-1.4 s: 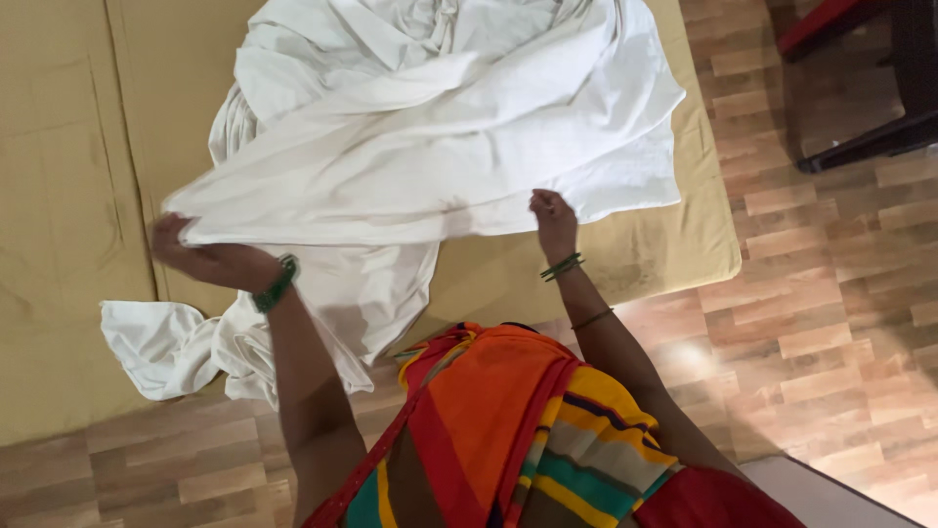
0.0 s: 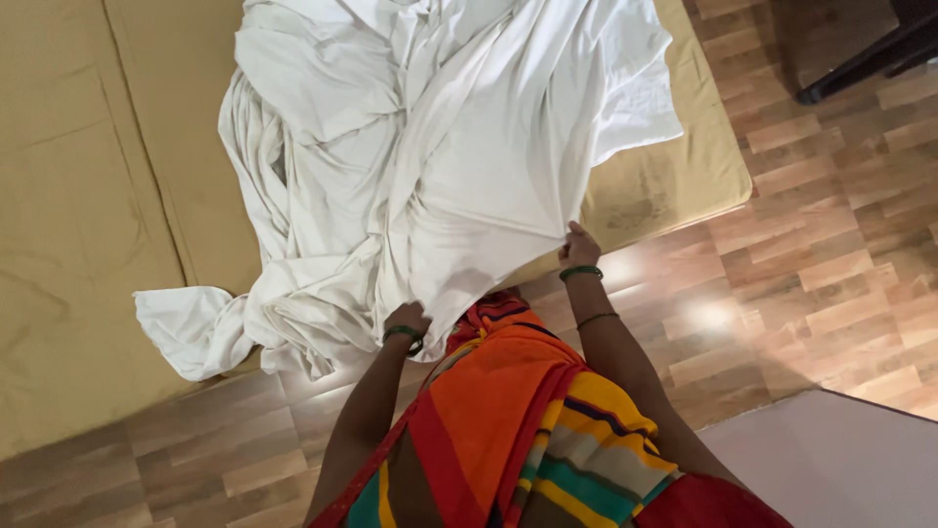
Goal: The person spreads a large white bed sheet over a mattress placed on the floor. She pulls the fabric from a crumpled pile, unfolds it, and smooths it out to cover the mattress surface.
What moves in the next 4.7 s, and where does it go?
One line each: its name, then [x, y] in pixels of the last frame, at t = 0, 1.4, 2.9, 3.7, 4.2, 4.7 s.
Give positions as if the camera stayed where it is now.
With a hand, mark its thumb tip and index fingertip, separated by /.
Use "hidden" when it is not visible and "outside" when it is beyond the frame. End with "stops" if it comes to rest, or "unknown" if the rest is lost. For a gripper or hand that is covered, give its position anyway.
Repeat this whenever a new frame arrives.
white bed sheet: [418, 169] [475, 163] [563, 134] [534, 164] [543, 173] [533, 185]
left hand: [431, 316]/[422, 309] [550, 296]/[540, 290] [701, 240]/[688, 244] [682, 283]/[669, 287] [689, 243]/[686, 236] [683, 263]/[678, 256]
right hand: [567, 229]/[569, 216] [699, 189]/[712, 170] [894, 136]/[919, 110] [857, 217]/[864, 208] [692, 245]/[680, 232] [682, 270]/[681, 261]

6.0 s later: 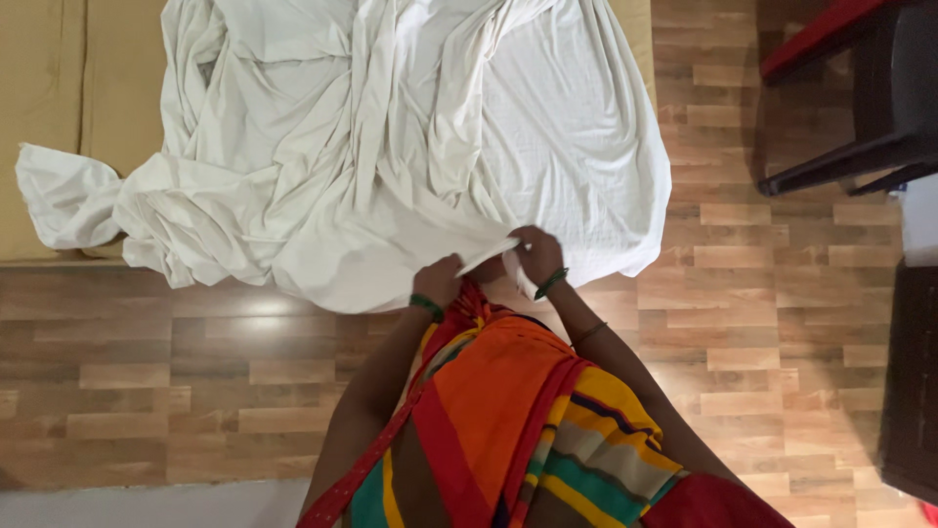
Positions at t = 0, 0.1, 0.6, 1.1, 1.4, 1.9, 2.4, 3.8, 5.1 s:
white bed sheet: [396, 154] [399, 155] [393, 153] [370, 148] [369, 144] [344, 141] [355, 132] [352, 137] [284, 163]
left hand: [460, 275]/[459, 265] [443, 278]/[435, 273] [442, 253]/[440, 247] [406, 261]/[403, 252] [332, 268]/[330, 268] [340, 234]/[336, 227] [299, 258]/[293, 245] [234, 216]/[231, 213] [212, 242]/[208, 231]
right hand: [518, 245]/[512, 235] [533, 234]/[530, 223] [510, 245]/[516, 220] [463, 221]/[455, 207] [490, 200]/[488, 187] [355, 269]/[354, 223] [455, 169]/[452, 166] [392, 205]/[388, 182] [226, 249]/[220, 219]

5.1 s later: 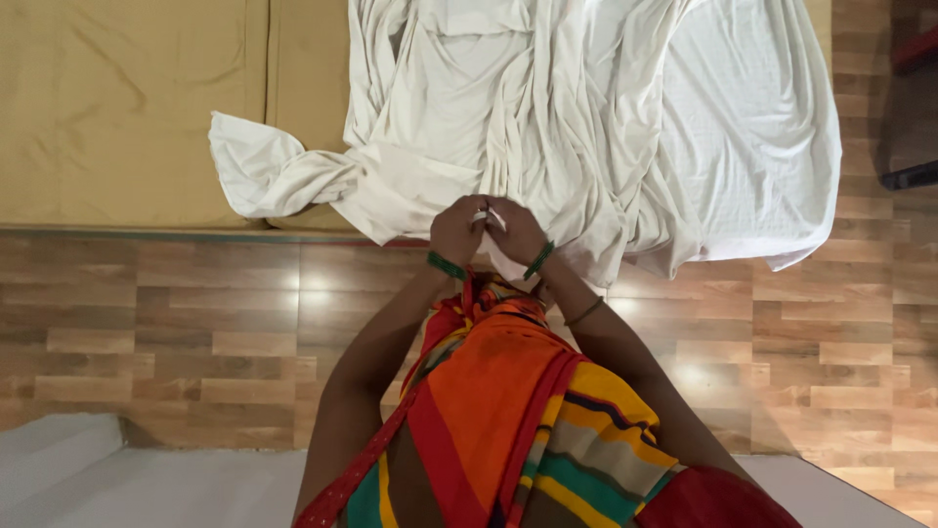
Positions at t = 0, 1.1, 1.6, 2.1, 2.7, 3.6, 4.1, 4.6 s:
white bed sheet: [572, 139] [582, 110] [584, 107] [587, 107] [575, 101] [527, 103] [526, 96] [541, 88]
left hand: [483, 216]/[483, 205] [457, 196]/[447, 199] [462, 223]/[457, 215] [405, 178]/[400, 185] [440, 171]/[427, 173] [315, 189]/[304, 177] [257, 202]/[244, 187] [228, 193]/[223, 190]
right hand: [487, 224]/[486, 194] [521, 196]/[518, 163] [529, 192]/[516, 178] [566, 170]/[555, 153] [449, 189]/[449, 183] [432, 157]/[431, 148] [503, 120]/[499, 119] [540, 117]/[537, 119]

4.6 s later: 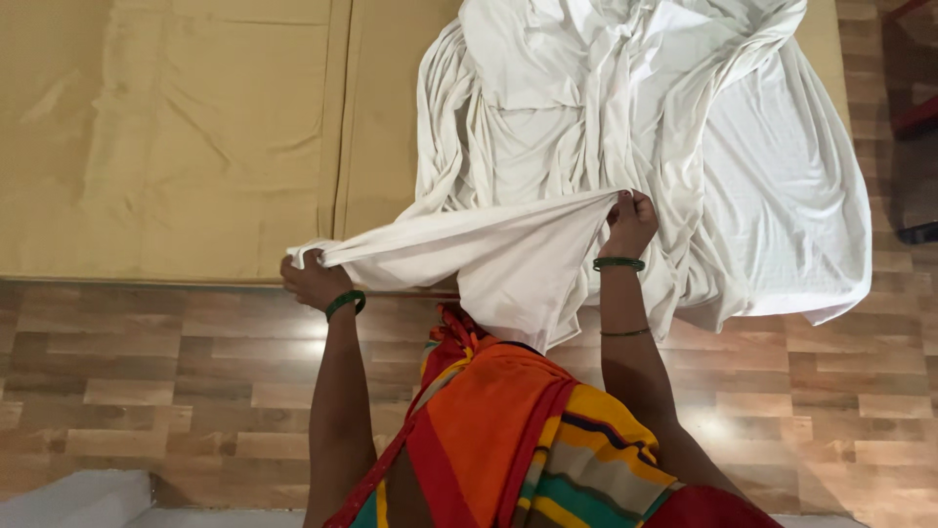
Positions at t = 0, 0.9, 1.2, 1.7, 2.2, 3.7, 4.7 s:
white bed sheet: [630, 169] [616, 164] [601, 155] [558, 156] [507, 190] [348, 188] [267, 216]
left hand: [324, 258]/[319, 255] [478, 235]/[475, 220] [439, 209]/[434, 200] [473, 235]/[475, 228] [436, 321]/[443, 306] [254, 247]/[263, 242] [164, 208]/[169, 207]
right hand: [624, 193]/[622, 195] [480, 244]/[480, 235] [500, 210]/[500, 202] [455, 259]/[496, 221] [446, 314]/[448, 302] [223, 287]/[271, 268] [156, 316]/[174, 312]

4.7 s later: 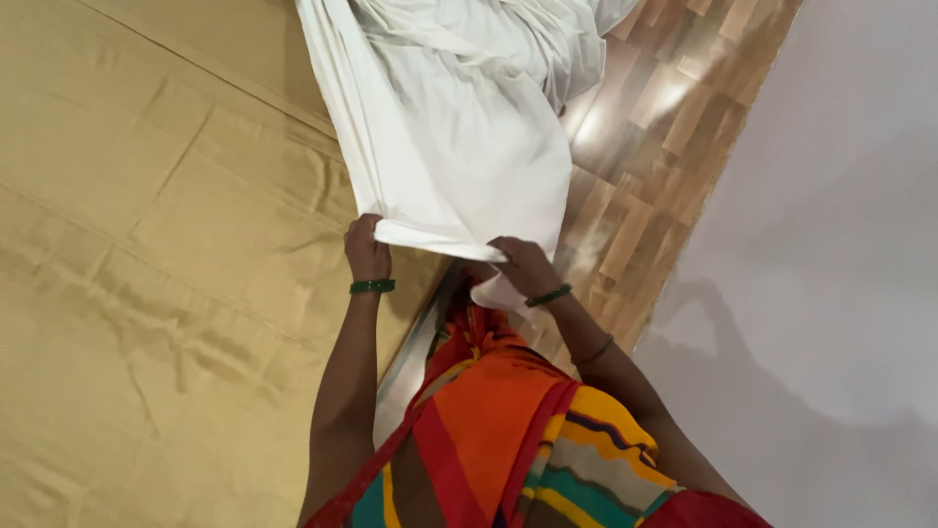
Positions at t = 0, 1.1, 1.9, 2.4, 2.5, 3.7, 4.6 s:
white bed sheet: [454, 110] [351, 202] [365, 193] [356, 210] [350, 215] [306, 321] [239, 404]
left hand: [381, 229]/[382, 225] [196, 318]/[195, 330] [315, 333]/[312, 321] [281, 351]/[272, 349] [281, 367]/[273, 368] [201, 440]/[203, 430] outside
right hand: [486, 259]/[486, 248] [304, 369]/[313, 355] [332, 353]/[353, 350] [374, 353]/[373, 345] [368, 358]/[369, 353] [319, 472]/[332, 467] outside

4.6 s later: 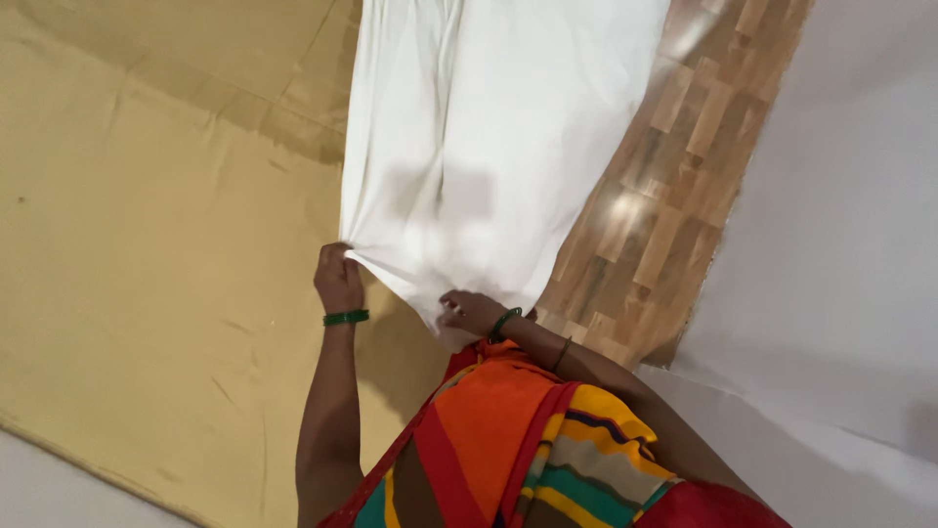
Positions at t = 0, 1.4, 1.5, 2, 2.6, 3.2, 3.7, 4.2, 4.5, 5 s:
white bed sheet: [484, 132] [464, 187] [463, 195] [463, 235] [429, 235] [415, 222] [439, 167] [493, 82] [503, 51] [515, 43]
left hand: [348, 256]/[350, 247] [348, 292]/[351, 284] [343, 315]/[343, 308] [357, 352]/[356, 347] [259, 367]/[262, 364] [243, 364]/[243, 351] [330, 316]/[332, 304] [401, 256]/[393, 245] [406, 238]/[397, 230] [461, 235]/[448, 224]
right hand: [442, 319]/[444, 299] [440, 351]/[441, 343] [450, 353]/[451, 343] [465, 371]/[471, 370] [451, 378]/[452, 369] [407, 395]/[414, 391] [467, 267]/[473, 268] [486, 213]/[489, 215] [475, 208]/[477, 200] [464, 225]/[460, 224]

